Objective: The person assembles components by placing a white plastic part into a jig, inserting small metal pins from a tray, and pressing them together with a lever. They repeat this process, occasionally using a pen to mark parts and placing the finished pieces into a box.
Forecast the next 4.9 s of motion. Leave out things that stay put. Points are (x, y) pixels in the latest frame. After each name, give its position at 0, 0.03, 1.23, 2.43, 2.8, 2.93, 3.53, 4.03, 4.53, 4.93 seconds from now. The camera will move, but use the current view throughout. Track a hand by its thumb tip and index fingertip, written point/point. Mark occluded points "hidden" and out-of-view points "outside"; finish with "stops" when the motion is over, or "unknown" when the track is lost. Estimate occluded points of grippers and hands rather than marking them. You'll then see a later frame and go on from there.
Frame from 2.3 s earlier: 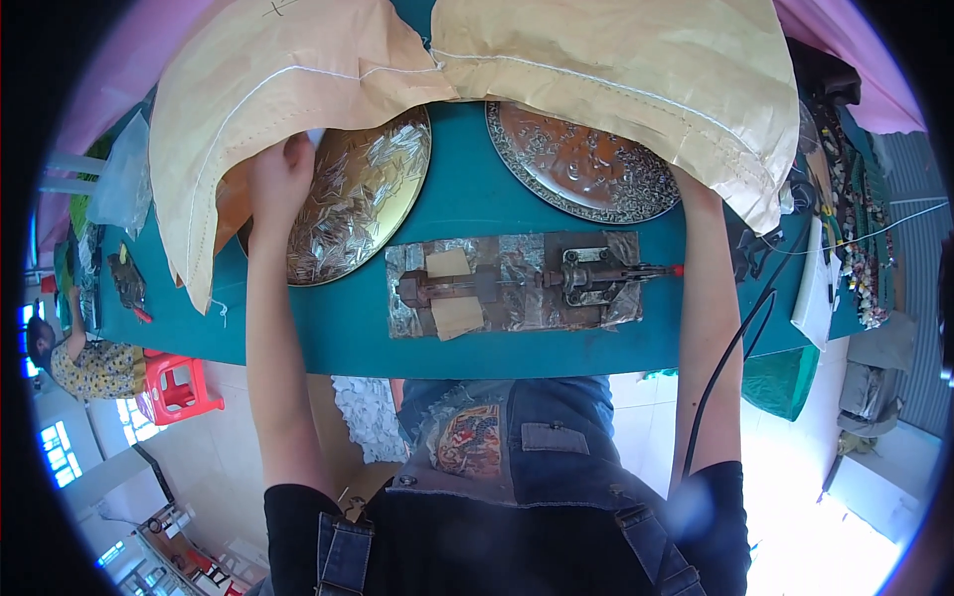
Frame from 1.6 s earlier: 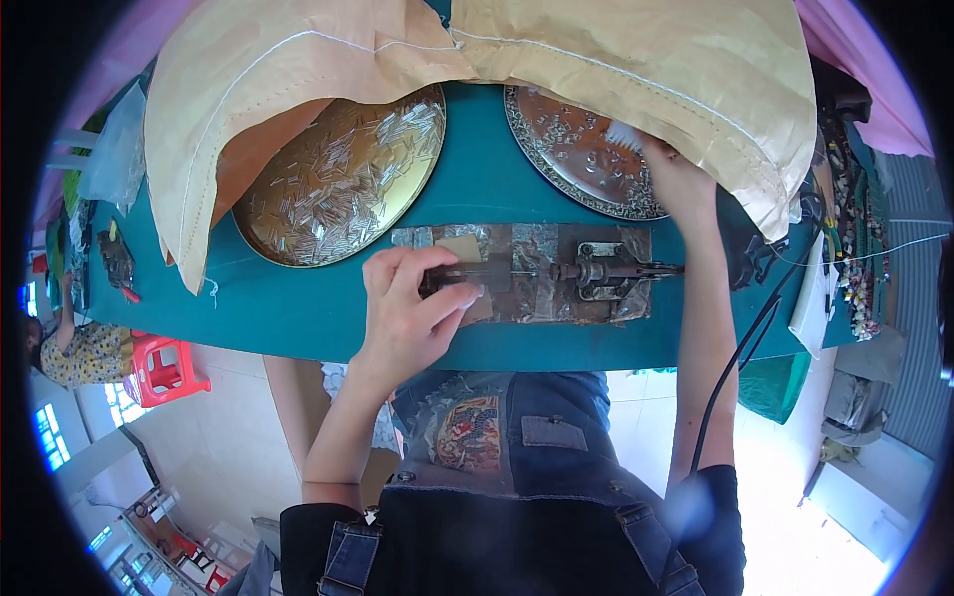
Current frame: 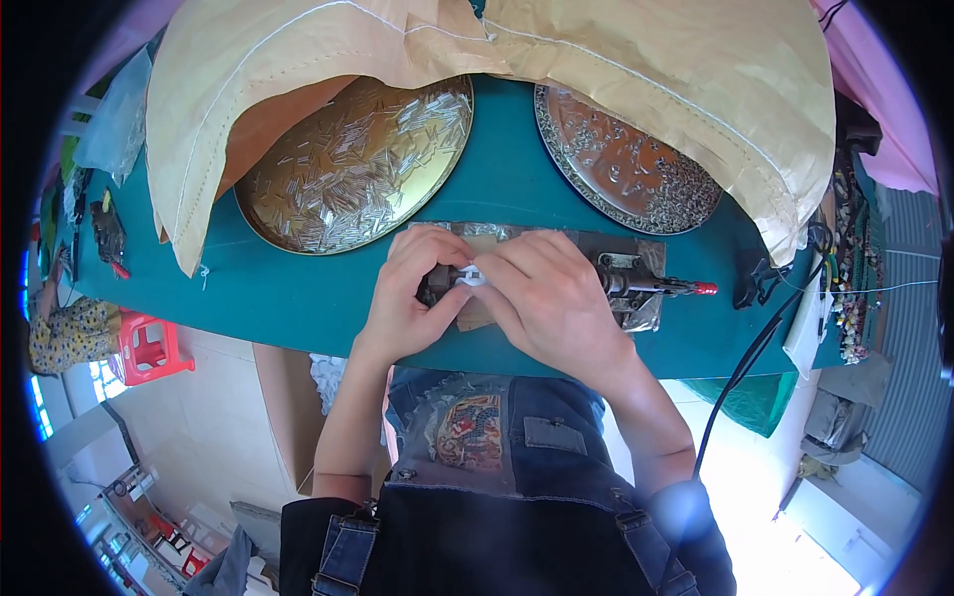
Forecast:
right hand: (480, 296)/(484, 267) (479, 296)/(485, 268) (435, 162)/(438, 154) (434, 151)/(436, 146) (437, 156)/(438, 153) (475, 209)/(477, 202) (515, 260)/(507, 245) (503, 278)/(505, 274) (515, 278)/(516, 274) (606, 224)/(609, 211)

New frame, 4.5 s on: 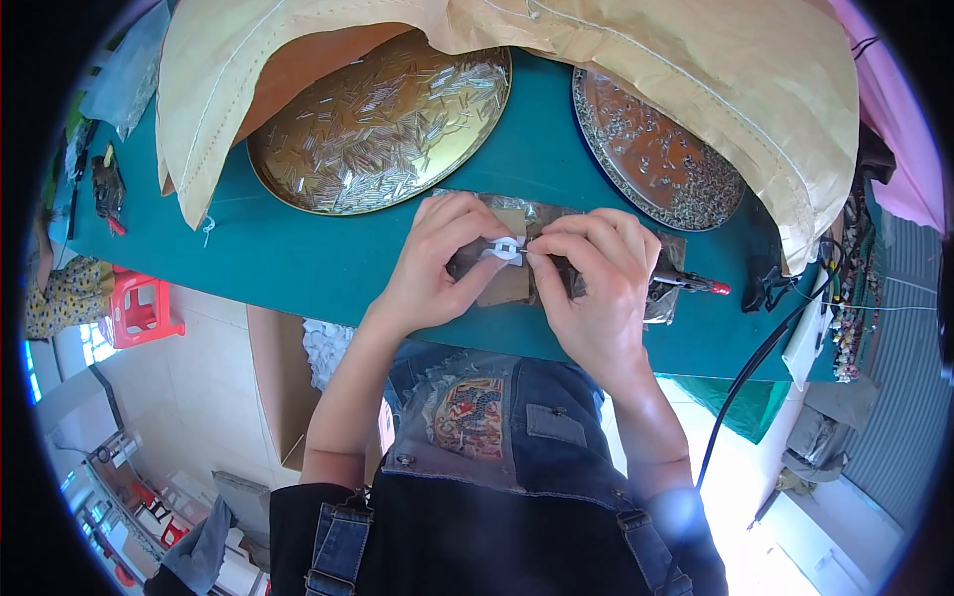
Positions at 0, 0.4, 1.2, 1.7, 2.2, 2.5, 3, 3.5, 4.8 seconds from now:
white plastic clip half: (507, 256) (504, 256) (500, 255) (503, 255) (504, 257) (506, 255) (494, 254) (493, 253) (497, 277)
small metal spring: hidden hidden hidden (631, 177) (502, 246) hidden hidden hidden hidden
right hand: (542, 257)/(545, 252) (637, 213)/(643, 200) (660, 180)/(669, 166) (634, 182)/(636, 171) (516, 263)/(529, 240) (515, 241)/(519, 234) (519, 261)/(517, 249) (517, 265)/(511, 251) (515, 292)/(512, 270)

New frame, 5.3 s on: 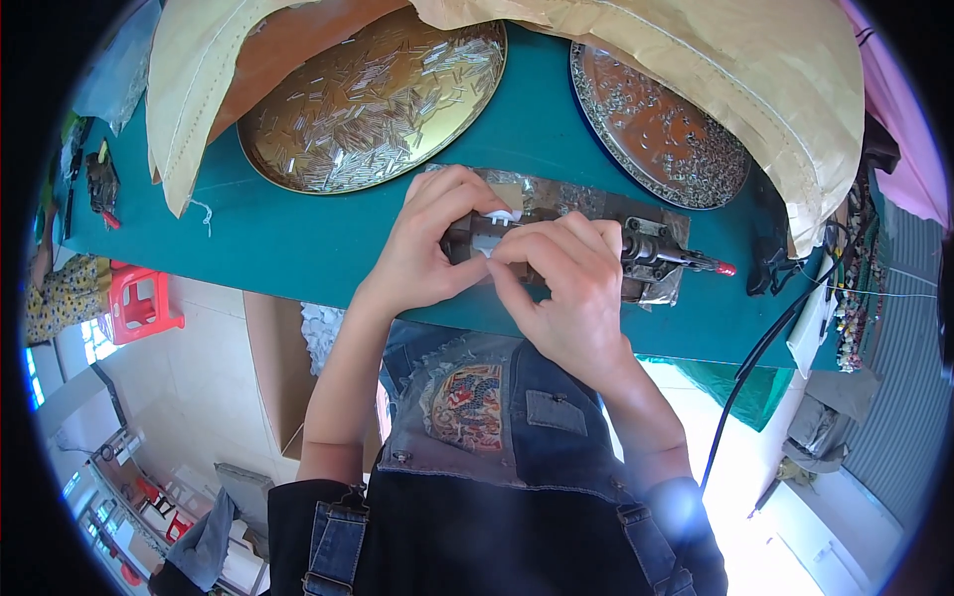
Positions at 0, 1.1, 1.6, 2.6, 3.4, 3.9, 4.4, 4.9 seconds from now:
white plastic clip half: (487, 253) (496, 235) (505, 232) (497, 231) (489, 232) (499, 228) (492, 232) (486, 229)
left hand: (484, 258)/(496, 214) (494, 243)/(498, 215) (502, 239)/(501, 217) (494, 238)/(499, 213) (496, 239)/(496, 215) (498, 238)/(494, 216) (486, 235)/(495, 214) (481, 232)/(495, 212)
right hand: (498, 266)/(509, 262) (514, 230)/(510, 213) (534, 221)/(528, 218) (513, 230)/(510, 214) (509, 243)/(502, 223) (513, 240)/(518, 209) (512, 241)/(519, 218) (521, 252)/(510, 226)

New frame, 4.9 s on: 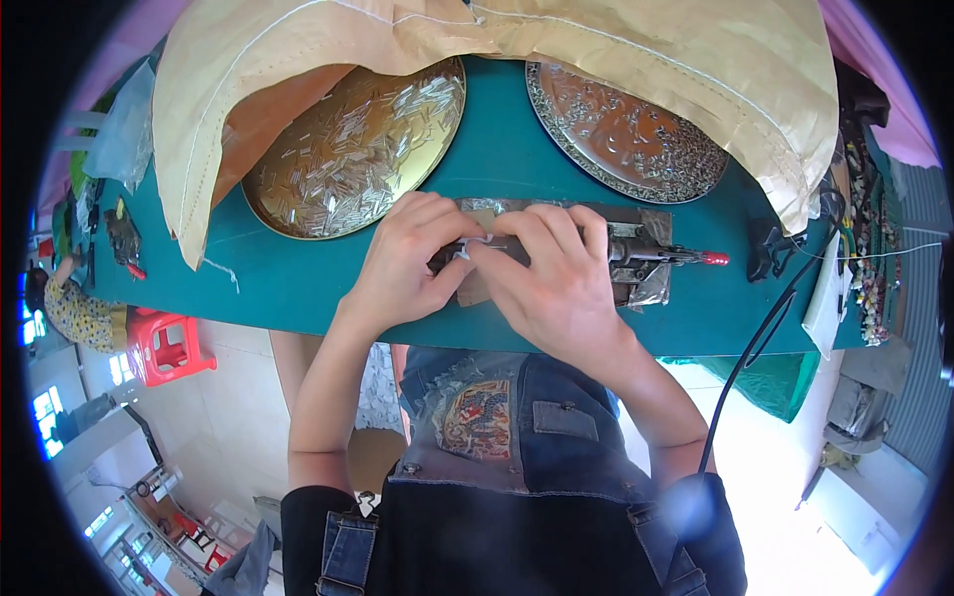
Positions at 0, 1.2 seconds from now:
red-handled toggle clamp lever: (713, 258) (731, 264)
right hand: (501, 273)/(485, 250) (764, 260)/(740, 226)

